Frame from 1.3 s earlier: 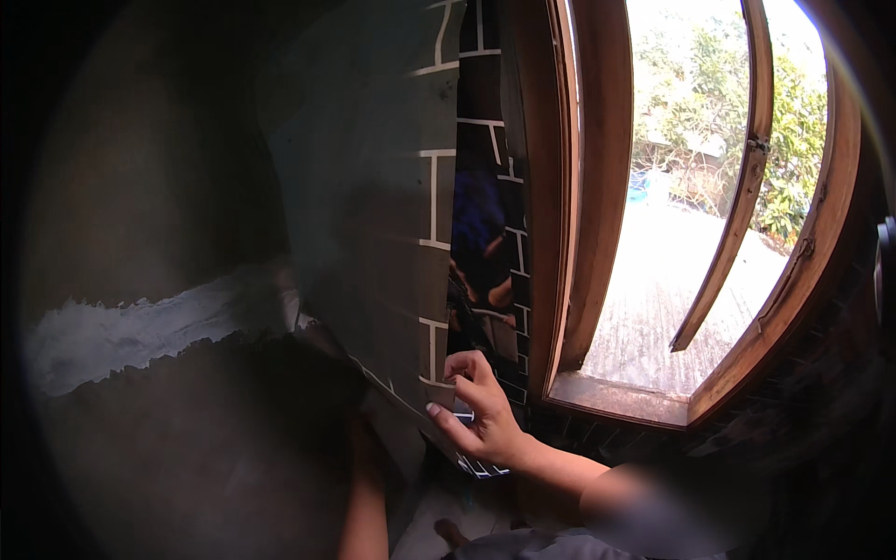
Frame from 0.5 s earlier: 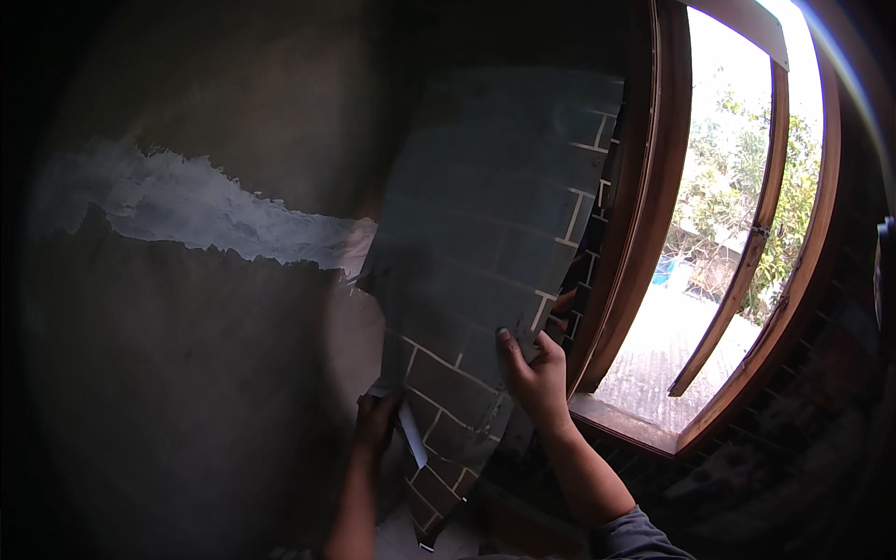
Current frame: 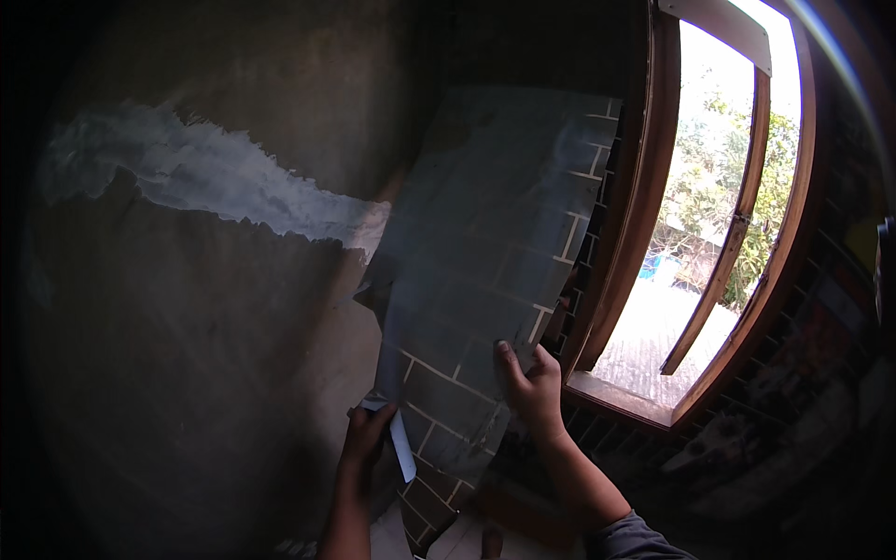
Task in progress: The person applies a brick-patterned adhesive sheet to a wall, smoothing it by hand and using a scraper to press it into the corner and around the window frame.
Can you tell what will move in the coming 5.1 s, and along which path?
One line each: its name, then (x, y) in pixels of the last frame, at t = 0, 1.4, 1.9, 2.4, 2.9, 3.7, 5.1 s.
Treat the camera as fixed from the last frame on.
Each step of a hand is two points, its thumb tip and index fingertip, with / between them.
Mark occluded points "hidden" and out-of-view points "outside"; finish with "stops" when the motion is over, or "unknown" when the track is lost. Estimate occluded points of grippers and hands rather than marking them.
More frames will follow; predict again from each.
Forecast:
brick-patterned adhesive wallpaper sheet: (479, 273) (416, 400) (411, 413) (414, 399) (437, 379) (458, 354) (474, 335)
left hand: (390, 404)/(391, 402) (315, 482)/(313, 473) (313, 478)/(311, 468) (315, 476)/(314, 462) (313, 492)/(311, 479) (303, 499)/(299, 479) (300, 512)/(298, 496)
right hand: (502, 345)/(501, 352) (433, 459)/(430, 460) (428, 460)/(430, 457) (429, 459)/(432, 455) (426, 480)/(425, 480) (629, 230)/(635, 218) (601, 218)/(609, 204)

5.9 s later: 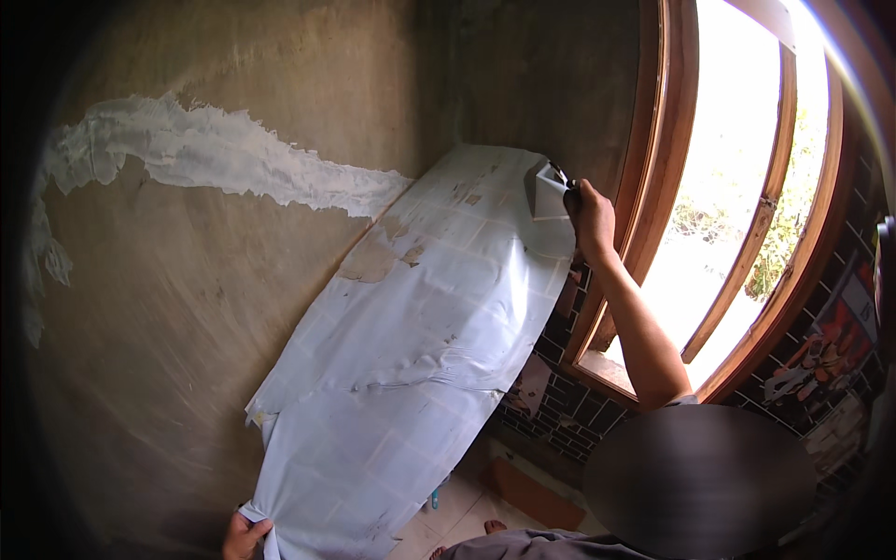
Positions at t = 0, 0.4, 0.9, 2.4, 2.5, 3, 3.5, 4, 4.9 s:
brick-patterned adhesive wallpaper sheet: (420, 343) (412, 350) (396, 377) (384, 423) (385, 431) (377, 450) (371, 462) (376, 472) (363, 544)
left hand: (268, 523)/(263, 503) (248, 532)/(248, 516) (230, 555)/(229, 542) outside/(139, 551) outside/(134, 550) (141, 559)/(135, 544) (139, 553)/(132, 538) (136, 538)/(131, 525) (133, 551)/(124, 524)
right hand: (570, 195)/(577, 195) (551, 215)/(553, 207) (529, 270)/(525, 256) (458, 402)/(446, 382) (448, 418)/(438, 398) (425, 464)/(415, 445) (407, 482)/(394, 461) (404, 506)/(388, 486) (502, 407)/(500, 404)

